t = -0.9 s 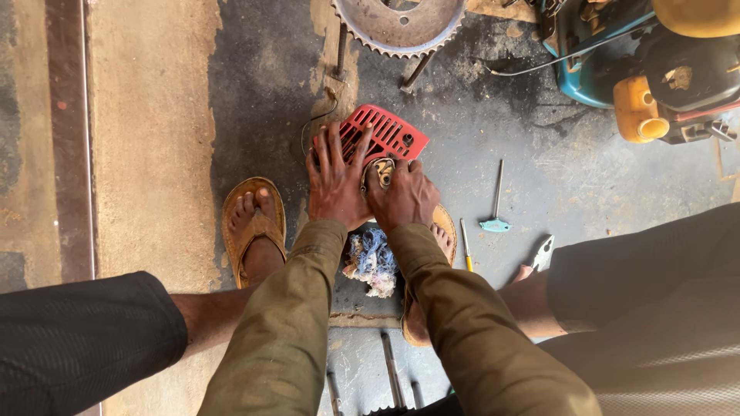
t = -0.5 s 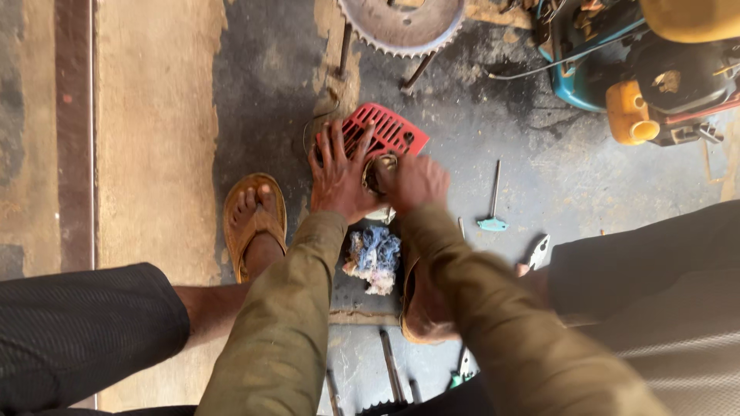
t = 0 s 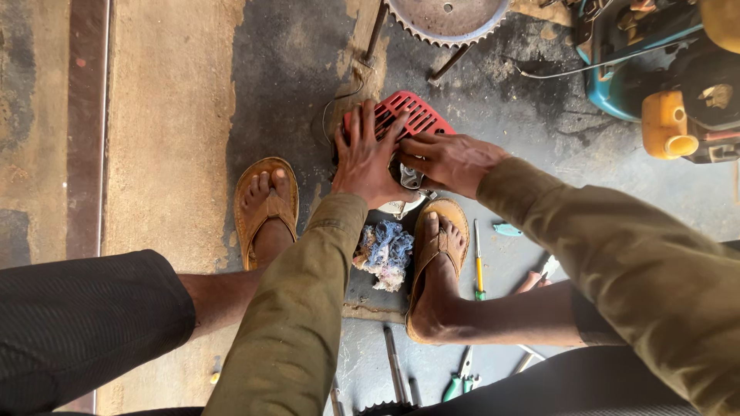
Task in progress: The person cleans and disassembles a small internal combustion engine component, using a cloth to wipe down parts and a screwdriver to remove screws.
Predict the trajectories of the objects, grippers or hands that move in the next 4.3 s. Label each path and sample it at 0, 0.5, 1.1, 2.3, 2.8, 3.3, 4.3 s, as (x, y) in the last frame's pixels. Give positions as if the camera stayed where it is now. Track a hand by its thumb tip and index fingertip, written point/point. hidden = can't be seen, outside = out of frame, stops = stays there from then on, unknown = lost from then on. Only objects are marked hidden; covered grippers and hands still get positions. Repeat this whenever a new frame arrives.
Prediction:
small engine with red slotted cover: (391, 144) (407, 147) (409, 150) (413, 155) (418, 155) (386, 162) (364, 138)
left hand: (415, 202)/(403, 109) (425, 209)/(428, 111) (429, 211)/(431, 118) (408, 182)/(423, 120) (411, 192)/(427, 112) (347, 139)/(366, 118) (321, 154)/(314, 130)
right hand: (429, 184)/(402, 165) (451, 180)/(423, 163) (453, 200)/(429, 161) (413, 192)/(439, 170) (415, 180)/(441, 170) (400, 188)/(422, 169) (415, 168)/(424, 161)

